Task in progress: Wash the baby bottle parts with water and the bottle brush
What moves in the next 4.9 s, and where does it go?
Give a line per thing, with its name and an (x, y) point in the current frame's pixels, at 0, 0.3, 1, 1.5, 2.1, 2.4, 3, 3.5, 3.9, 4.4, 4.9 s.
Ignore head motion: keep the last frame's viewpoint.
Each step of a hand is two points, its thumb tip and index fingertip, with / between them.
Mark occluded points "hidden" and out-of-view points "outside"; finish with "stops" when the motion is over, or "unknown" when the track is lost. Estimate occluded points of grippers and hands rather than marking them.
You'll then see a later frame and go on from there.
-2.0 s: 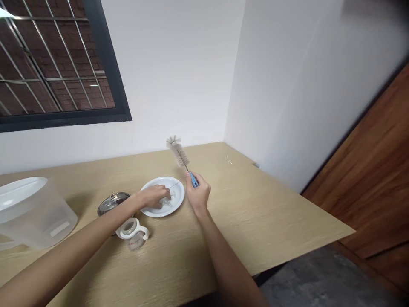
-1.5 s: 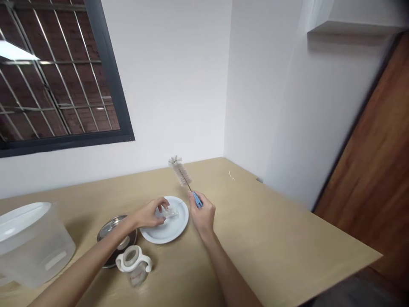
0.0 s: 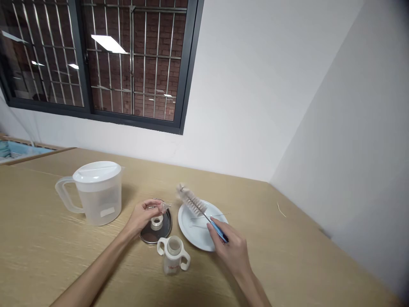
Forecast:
bottle brush with blue handle: (202, 212) (198, 217) (199, 216) (200, 217) stops
left hand: (163, 208)/(162, 204) (163, 207)/(164, 204) (163, 212)/(163, 202) stops
right hand: (210, 229)/(208, 220) (208, 230)/(205, 222) (209, 230)/(207, 224) (209, 230)/(207, 226) stops

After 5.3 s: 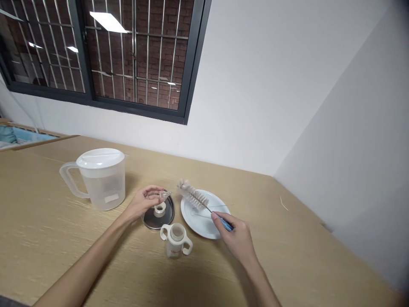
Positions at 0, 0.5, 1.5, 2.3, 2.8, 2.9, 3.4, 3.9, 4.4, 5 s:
clear silicone nipple: (164, 195) (167, 190) (163, 186) (166, 188) (167, 193) (167, 193) (169, 197) stops
left hand: (164, 198)/(163, 190) (165, 194)/(166, 192) (161, 191)/(162, 188) (164, 193)/(164, 186) (167, 198)/(164, 188) (167, 198)/(164, 189) (170, 204)/(165, 191) (166, 203)/(163, 191) (166, 200)/(161, 190) (167, 199)/(162, 191)

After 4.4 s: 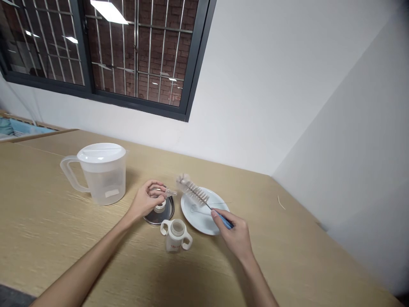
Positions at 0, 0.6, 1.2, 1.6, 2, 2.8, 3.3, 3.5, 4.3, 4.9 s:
clear silicone nipple: (170, 193) (168, 192) (166, 194) (166, 196) (166, 195) (165, 191) (164, 190) (167, 188) (165, 184) (166, 184)
left hand: (167, 196)/(162, 186) (168, 195)/(164, 187) (168, 198)/(164, 183) (168, 200)/(163, 183) (167, 198)/(162, 182) (165, 194)/(165, 184) (164, 193)/(169, 184) (166, 192)/(167, 184) (163, 186)/(163, 185) (164, 185)/(168, 189)

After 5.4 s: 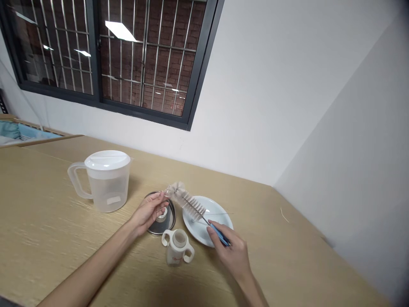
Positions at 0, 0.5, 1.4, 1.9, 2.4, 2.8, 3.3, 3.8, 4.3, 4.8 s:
bottle brush with blue handle: (201, 215) (203, 214) (204, 213) stops
left hand: (165, 194)/(167, 196) (166, 194)/(169, 197) (167, 194)/(171, 197) (167, 195)/(170, 197) (168, 198)/(167, 193) (168, 197)/(165, 194) (172, 201)/(167, 197) (169, 202)/(168, 195) stops

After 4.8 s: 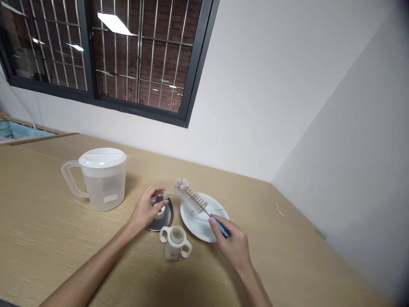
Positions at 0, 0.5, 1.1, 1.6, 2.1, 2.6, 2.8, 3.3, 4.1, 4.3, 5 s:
bottle brush with blue handle: (203, 208) (213, 204) (223, 201) (244, 203) (233, 227) (234, 241) stops
clear silicone nipple: (166, 194) (157, 194) (149, 203) (152, 199) (153, 197) (153, 197) (153, 197) hidden hidden hidden hidden
thin wire straw brush: (217, 209) (217, 209) (217, 209) (217, 209) (217, 209) (217, 209) (226, 211) (258, 208) hidden hidden (283, 212)
clear straw with round top: (201, 218) (201, 218) (201, 218) (201, 218) (201, 218) (201, 218) (201, 218) (201, 218) (208, 216) (210, 216) (185, 191)
left hand: (166, 200)/(165, 192) (160, 196)/(156, 189) (152, 206)/(149, 200) (154, 190)/(150, 202) (155, 188)/(150, 200) (170, 190)/(163, 197) (168, 185)/(157, 199) (203, 187)/(197, 196) (218, 227)/(219, 218) (219, 225)/(221, 218) (198, 191)/(191, 179)
right hand: (213, 222)/(211, 217) (220, 216)/(219, 213) (228, 213)/(228, 211) (246, 212)/(246, 216) (234, 236)/(235, 239) (241, 212)/(234, 206) (237, 211)/(231, 208) (253, 206)/(248, 208) (275, 213)/(267, 211) (277, 213)/(269, 211) (275, 209)/(269, 210)

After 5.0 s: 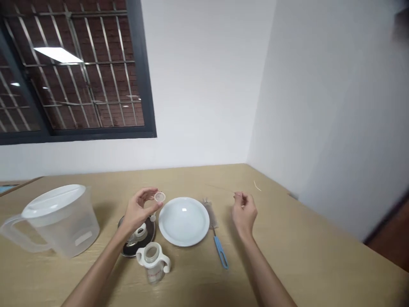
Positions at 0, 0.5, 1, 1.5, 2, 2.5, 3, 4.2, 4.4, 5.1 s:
thin wire straw brush: (228, 196) (169, 180) (154, 192) (152, 194) (149, 199) (145, 203) (138, 219) (149, 193) (152, 189) (144, 196)
clear straw with round top: (157, 204) (147, 214) (147, 216) (148, 218) (149, 219) (147, 216) (140, 215) stops
left hand: (161, 202)/(156, 190) (146, 215)/(141, 203) (146, 217)/(142, 207) (149, 219)/(145, 208) (149, 220)/(145, 209) (145, 216)/(142, 206) (138, 213)/(137, 202) (141, 220)/(142, 207) stops
right hand: (237, 192)/(235, 194) (177, 169)/(179, 173) (165, 172)/(167, 177) (158, 178)/(159, 182) (148, 186)/(148, 191) (141, 194)/(140, 199) (137, 198)/(137, 203) (158, 173)/(160, 177) (168, 166)/(170, 169) (155, 175)/(155, 177)

